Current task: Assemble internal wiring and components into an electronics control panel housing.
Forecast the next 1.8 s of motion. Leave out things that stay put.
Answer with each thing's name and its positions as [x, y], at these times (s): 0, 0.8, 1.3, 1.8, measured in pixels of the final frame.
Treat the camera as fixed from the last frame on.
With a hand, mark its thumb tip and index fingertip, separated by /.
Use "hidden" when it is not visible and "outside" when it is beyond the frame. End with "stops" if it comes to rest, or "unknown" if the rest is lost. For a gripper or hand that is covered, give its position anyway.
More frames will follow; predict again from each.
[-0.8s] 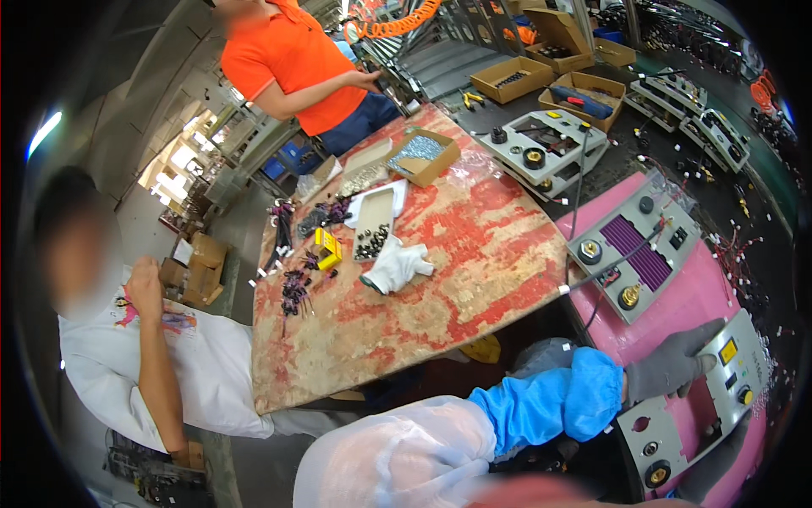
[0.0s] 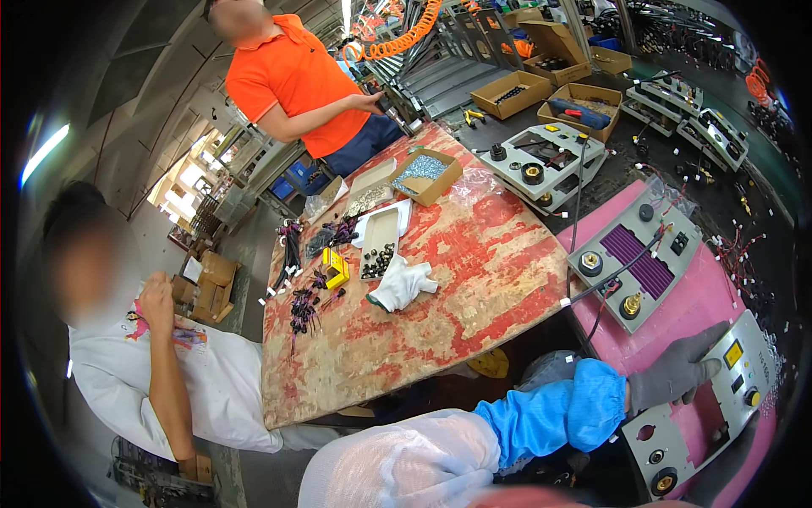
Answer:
grey control panel with yellow switch and open cutout: [702, 409] [705, 409] [702, 408] [699, 391]
left hand: [711, 367]/[720, 324] [717, 361]/[723, 331] [717, 358]/[725, 332] [710, 342]/[714, 310]

